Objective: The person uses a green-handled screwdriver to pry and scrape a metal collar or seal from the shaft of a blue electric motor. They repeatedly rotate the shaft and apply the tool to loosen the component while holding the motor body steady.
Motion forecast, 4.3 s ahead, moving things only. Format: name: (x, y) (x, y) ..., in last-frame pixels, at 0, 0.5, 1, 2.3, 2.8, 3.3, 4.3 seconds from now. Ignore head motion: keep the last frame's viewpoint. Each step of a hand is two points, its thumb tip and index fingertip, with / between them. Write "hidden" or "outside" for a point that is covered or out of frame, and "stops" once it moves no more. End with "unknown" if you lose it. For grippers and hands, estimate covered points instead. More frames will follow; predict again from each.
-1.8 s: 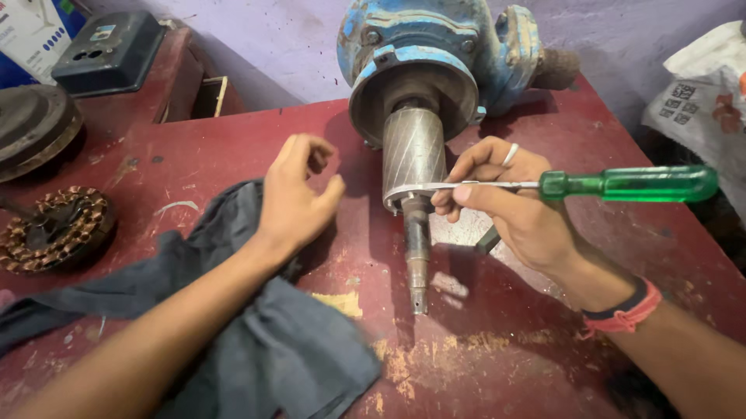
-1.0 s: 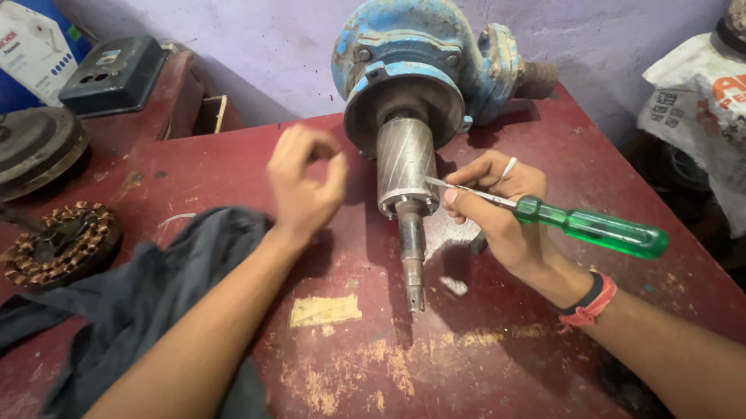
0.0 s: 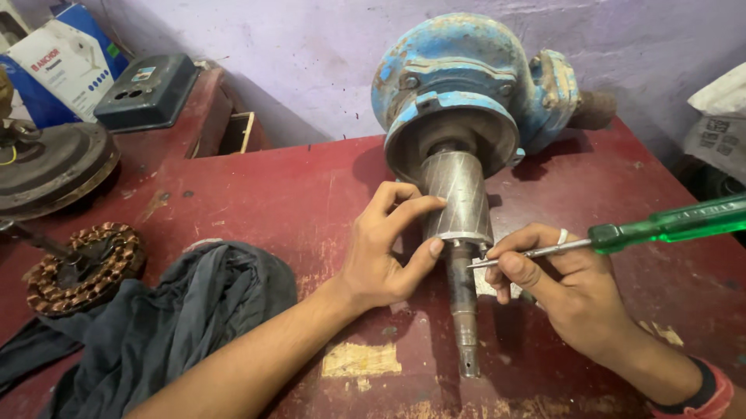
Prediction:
green-handled screwdriver: (612, 237) (580, 220) (553, 210) (585, 210) (589, 214) (571, 214) (562, 205)
left hand: (436, 243)/(437, 201) (451, 251)/(450, 199) (463, 268)/(459, 192) (474, 338)/(469, 213) (474, 336)/(472, 214) (473, 331)/(470, 216) (473, 329)/(470, 213)
right hand: (510, 259)/(495, 260) (501, 260)/(493, 274) (495, 259)/(493, 278) (506, 253)/(500, 263) (498, 262)/(496, 272) (494, 268)/(493, 288) (490, 263)/(493, 280)

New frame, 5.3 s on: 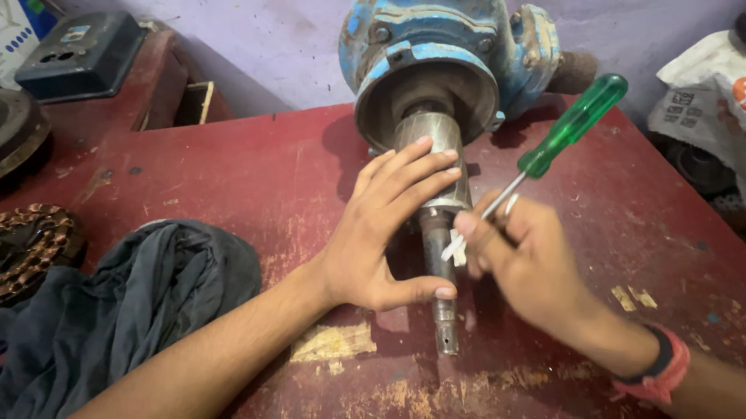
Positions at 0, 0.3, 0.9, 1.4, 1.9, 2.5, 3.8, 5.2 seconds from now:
green-handled screwdriver: (535, 163) (537, 166) (539, 181) (539, 173) (545, 176) (557, 170) (541, 172) (581, 177)
left hand: (451, 297)/(448, 175) (455, 329)/(451, 229) (466, 411)/(458, 378) (452, 407)/(455, 376) (482, 398)/(482, 384) (513, 334)/(448, 307) (436, 175)/(445, 181) (437, 174)/(451, 187)
right hand: (462, 224)/(465, 244) (467, 227)/(470, 248) (460, 231)/(466, 249) (456, 230)/(464, 249) (460, 230)/(469, 252) (474, 226)/(475, 242) (460, 230)/(464, 246) (474, 225)/(474, 231)

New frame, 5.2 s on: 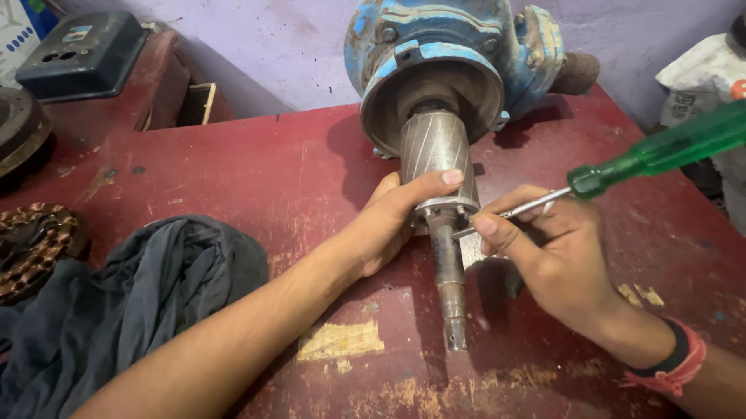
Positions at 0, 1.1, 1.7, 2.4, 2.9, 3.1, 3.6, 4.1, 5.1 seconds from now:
green-handled screwdriver: (592, 179) (551, 326) (546, 322) (563, 339) (560, 327) (563, 319) (562, 339) (562, 332) (571, 336)
left hand: (449, 175)/(461, 188) (446, 175)/(455, 171) (429, 174)/(456, 179) (441, 172)/(440, 164) (433, 172)/(413, 145) (421, 162)/(406, 136) (432, 185)/(439, 151) (436, 190)/(443, 156) (436, 190)/(442, 153)
right hand: (485, 225)/(484, 232) (462, 258)/(476, 249) (462, 254)/(478, 251) (465, 253)/(473, 253) (468, 247)/(478, 247) (472, 252)/(478, 248) (465, 252)/(478, 259) (467, 250)/(472, 245) (466, 256)/(471, 253)

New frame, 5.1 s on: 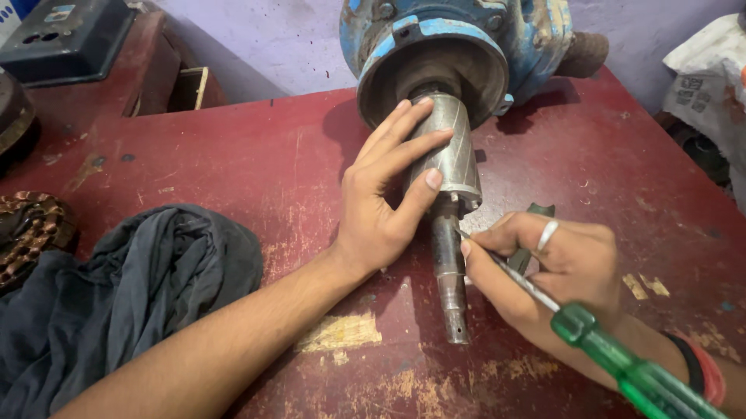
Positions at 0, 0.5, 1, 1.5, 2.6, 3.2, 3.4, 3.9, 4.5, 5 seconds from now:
green-handled screwdriver: (576, 326) (570, 286) (586, 317) (560, 312) (566, 318) (563, 317) (560, 327) (555, 299) (558, 300) (559, 317)
right hand: (465, 243)/(471, 240) (474, 237)/(470, 231) (472, 255)/(477, 235) (468, 247)/(478, 232) (464, 244)/(476, 242) (464, 245)/(478, 243) (466, 244)/(476, 237) (465, 236)/(474, 224) (474, 239)/(481, 230) (462, 245)/(477, 242)

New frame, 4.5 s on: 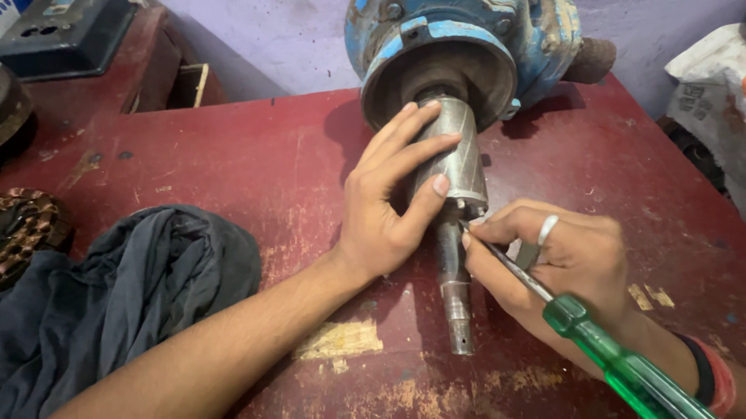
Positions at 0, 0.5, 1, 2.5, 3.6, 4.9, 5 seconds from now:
green-handled screwdriver: (568, 317) (569, 334) (569, 333) (567, 316) (574, 317) (568, 306) (574, 335)
left hand: (442, 183)/(448, 145) (442, 183)/(449, 145) (443, 215)/(443, 138) (447, 227)/(456, 110) (444, 223)/(427, 104) stops

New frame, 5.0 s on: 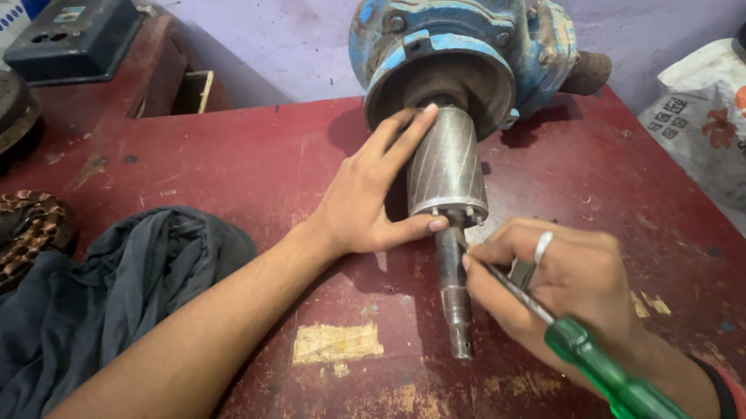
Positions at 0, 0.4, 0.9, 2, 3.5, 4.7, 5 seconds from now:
green-handled screwdriver: (568, 340) (562, 318) (556, 343) (552, 321) (645, 283) (588, 323) (571, 338)
left hand: (443, 226)/(425, 109) (442, 226)/(424, 110) (441, 228)/(425, 105) (442, 228)/(423, 108) (439, 233)/(433, 120) (453, 224)/(467, 131) (450, 206)/(458, 131)
right hand: (469, 255)/(480, 251) (463, 248)/(476, 240) (463, 251)/(477, 246) (462, 247)/(473, 240) (515, 210)/(516, 218) (476, 256)/(484, 245) (468, 264)/(477, 256)

